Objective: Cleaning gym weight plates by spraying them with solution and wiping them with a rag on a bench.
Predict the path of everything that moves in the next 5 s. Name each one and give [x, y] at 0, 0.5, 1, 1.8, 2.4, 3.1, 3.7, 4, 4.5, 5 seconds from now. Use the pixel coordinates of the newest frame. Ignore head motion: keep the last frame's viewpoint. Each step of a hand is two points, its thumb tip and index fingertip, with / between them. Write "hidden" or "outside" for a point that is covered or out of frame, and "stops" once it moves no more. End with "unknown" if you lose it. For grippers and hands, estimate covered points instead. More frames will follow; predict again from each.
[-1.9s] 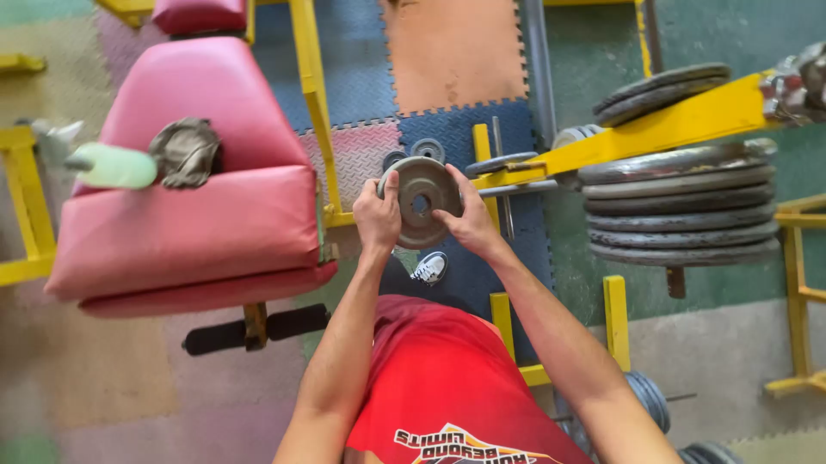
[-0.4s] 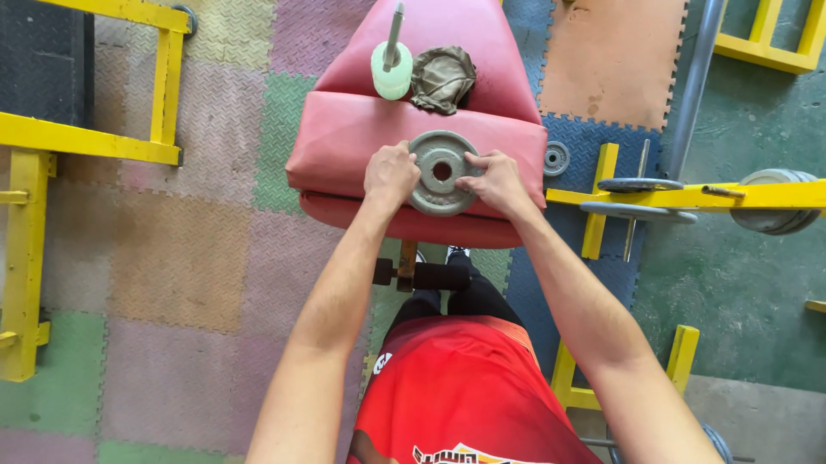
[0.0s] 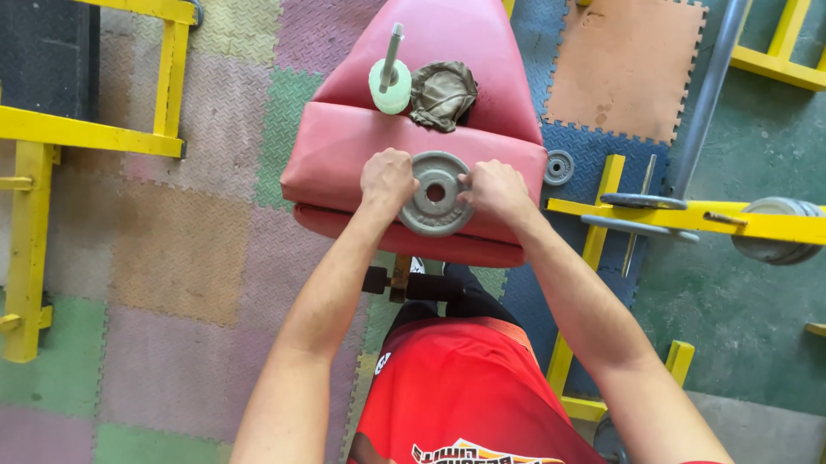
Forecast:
larger gray weight plate: [435, 193] [455, 199] stops
pale green spray bottle: [390, 84] [390, 84] [391, 103] [369, 266] [396, 285] [395, 141] [426, 111] [405, 90] stops
olive-brown rag: [443, 94] [443, 94] [451, 116] [502, 167] [500, 179] [429, 139] [484, 157] [486, 197] [464, 186] [467, 212]
left hand: [408, 177]/[401, 174] [398, 120]/[360, 60] [400, 99]/[384, 81] [395, 232]/[395, 223] [421, 257]/[424, 248] [416, 141]/[402, 123] [437, 102]/[432, 92] [441, 125]/[402, 82] [448, 241]/[417, 170] [445, 230]/[416, 165]
right hand: [457, 202]/[461, 180] [461, 135]/[438, 117] [463, 143]/[444, 119] [509, 165]/[511, 164] [507, 178]/[510, 185] [418, 136]/[429, 130] [478, 159]/[484, 165] [482, 214]/[493, 191] [439, 192]/[446, 160] [447, 237]/[431, 203]

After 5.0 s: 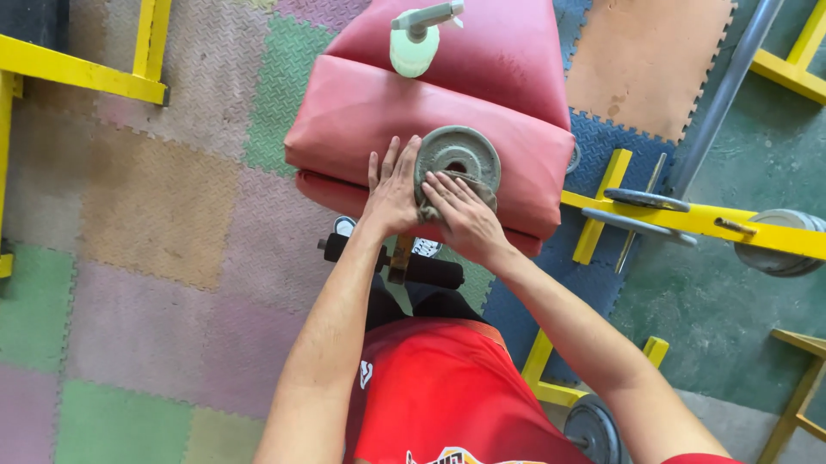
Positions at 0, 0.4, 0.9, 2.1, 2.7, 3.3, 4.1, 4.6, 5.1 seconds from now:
olive-brown rag: [462, 196] [473, 150] [439, 188] [486, 175] [475, 149] [506, 211] [493, 149] [479, 164] [479, 164]
left hand: [436, 212]/[414, 139] [438, 229]/[412, 140] [432, 221]/[407, 141] [432, 231]/[406, 141] [436, 233]/[409, 145] [442, 206]/[470, 175] [438, 152]/[442, 147] [429, 165]/[407, 166] [423, 84]/[391, 50]
right hand: [438, 220]/[426, 182] [451, 147]/[453, 136] [426, 210]/[414, 182] [461, 193]/[460, 175] [451, 147]/[456, 123] [484, 222]/[480, 208] [491, 156]/[495, 130] [451, 166]/[456, 142] [449, 172]/[452, 145]

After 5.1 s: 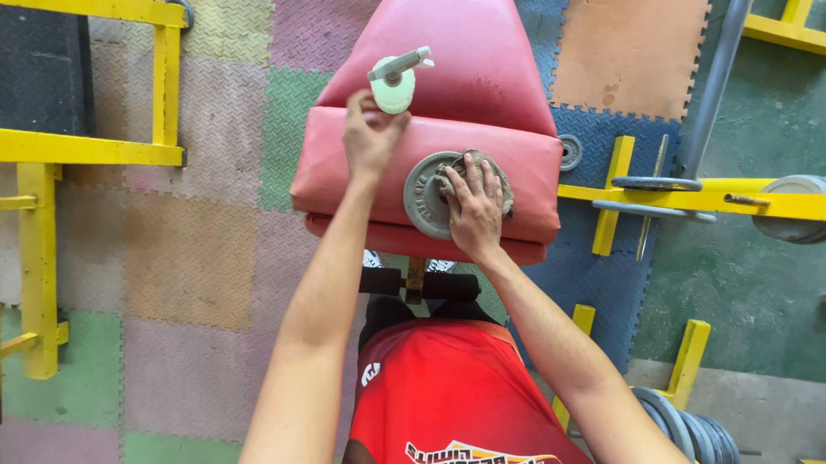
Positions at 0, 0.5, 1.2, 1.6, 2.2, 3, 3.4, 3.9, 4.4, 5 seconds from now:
pale green spray bottle: [392, 85] [402, 100] [367, 256] [378, 249] [399, 136] [412, 88] [397, 80] stops
olive-brown rag: [478, 182] [479, 183] [472, 166] [453, 175] [437, 197] [441, 188] [484, 204] [428, 191] [471, 190] [463, 214]
left hand: [411, 117]/[375, 92] [423, 83]/[411, 49] [402, 229]/[407, 226] [392, 224]/[393, 206] [418, 140]/[400, 85] [417, 96]/[389, 41] [411, 133]/[389, 95] [434, 238]/[392, 165] [437, 237]/[389, 163] [433, 231]/[389, 164]
right hand: [450, 194]/[449, 169] [451, 194]/[451, 168] [468, 167]/[466, 150] [418, 192]/[417, 169] [422, 221]/[407, 195] [418, 217]/[413, 185] [467, 236]/[454, 217] [422, 203]/[402, 181] [460, 213]/[448, 187] [451, 241]/[440, 212]

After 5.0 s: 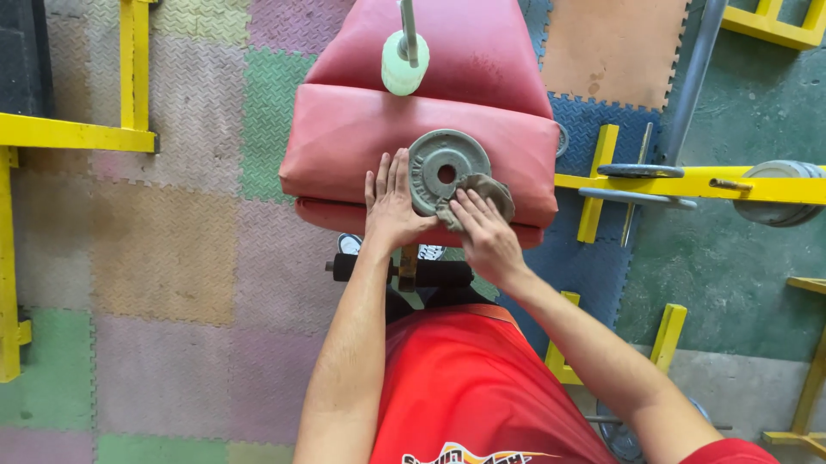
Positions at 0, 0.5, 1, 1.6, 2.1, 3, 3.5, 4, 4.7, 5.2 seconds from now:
larger gray weight plate: [447, 173] [447, 173] [447, 173] [447, 173] [447, 173] [447, 173] [447, 173] [447, 173] [445, 182] [457, 189]
olive-brown rag: [478, 201] [449, 172] [444, 166] [481, 178] [444, 176] [430, 140] [475, 175] [471, 144] [519, 185] [496, 198]
left hand: [443, 219]/[400, 151] [440, 216]/[404, 149] [439, 217]/[403, 150] [449, 225]/[400, 150] [446, 223]/[399, 151] [450, 227]/[403, 153] [453, 229]/[399, 151] [453, 229]/[400, 153] [445, 207]/[459, 186] [459, 186]/[455, 175]
right hand: [465, 228]/[455, 199] [435, 195]/[422, 169] [430, 183]/[421, 163] [455, 205]/[439, 188] [445, 184]/[441, 171] [427, 158]/[428, 135] [476, 206]/[465, 177] [466, 172]/[464, 146] [501, 209]/[504, 187] [474, 230]/[485, 199]

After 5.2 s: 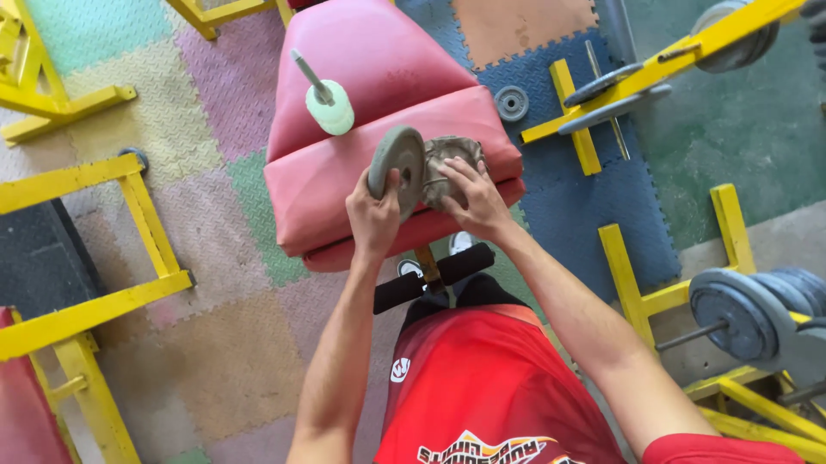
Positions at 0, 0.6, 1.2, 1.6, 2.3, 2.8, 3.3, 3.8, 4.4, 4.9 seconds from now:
larger gray weight plate: [399, 174] [588, 145] [713, 48] outside outside outside outside outside outside outside
left hand: [395, 170]/[391, 164] [622, 133]/[610, 125] [757, 27]/[736, 22] outside outside outside outside outside [669, 44]/[664, 41] [523, 103]/[521, 101]
right hand: [444, 205]/[439, 174] [625, 144]/[611, 137] [764, 52]/[789, 1] outside outside outside outside outside outside [559, 89]/[553, 91]

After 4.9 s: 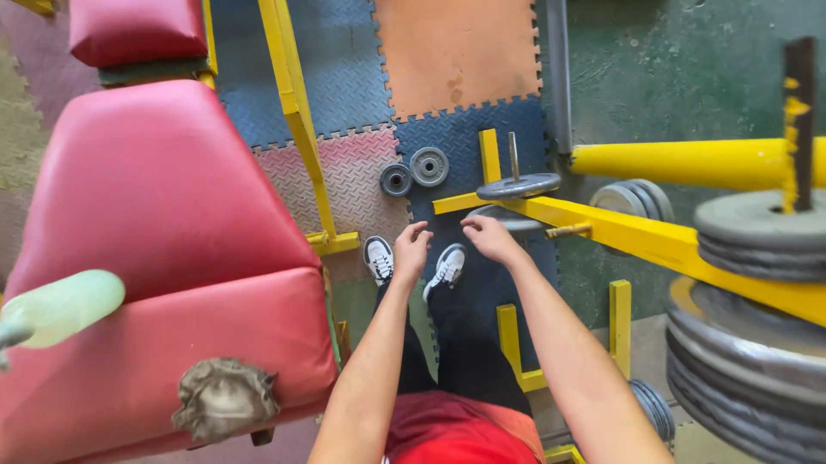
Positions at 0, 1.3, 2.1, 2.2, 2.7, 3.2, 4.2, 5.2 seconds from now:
small gray weight plate: [429, 166] [424, 189] [429, 204] [429, 209] [442, 206] [375, 186] [301, 289] [241, 281]
olive-brown rag: [225, 400] [225, 400] [225, 400] [225, 400] [225, 400] [225, 400] [216, 374] [123, 327]
left hand: [427, 231]/[428, 222] [425, 193]/[413, 177] [425, 200]/[409, 192] [425, 205]/[408, 197] [440, 214]/[425, 203] [372, 204]/[347, 191] [248, 352]/[199, 342] [145, 273]/[76, 250]
right hand: [465, 229]/[463, 222] [435, 201]/[434, 202] [444, 216]/[447, 211] [445, 221]/[452, 217] [450, 227]/[444, 221] [397, 193]/[396, 172] [315, 289]/[315, 263] [258, 292]/[270, 268]

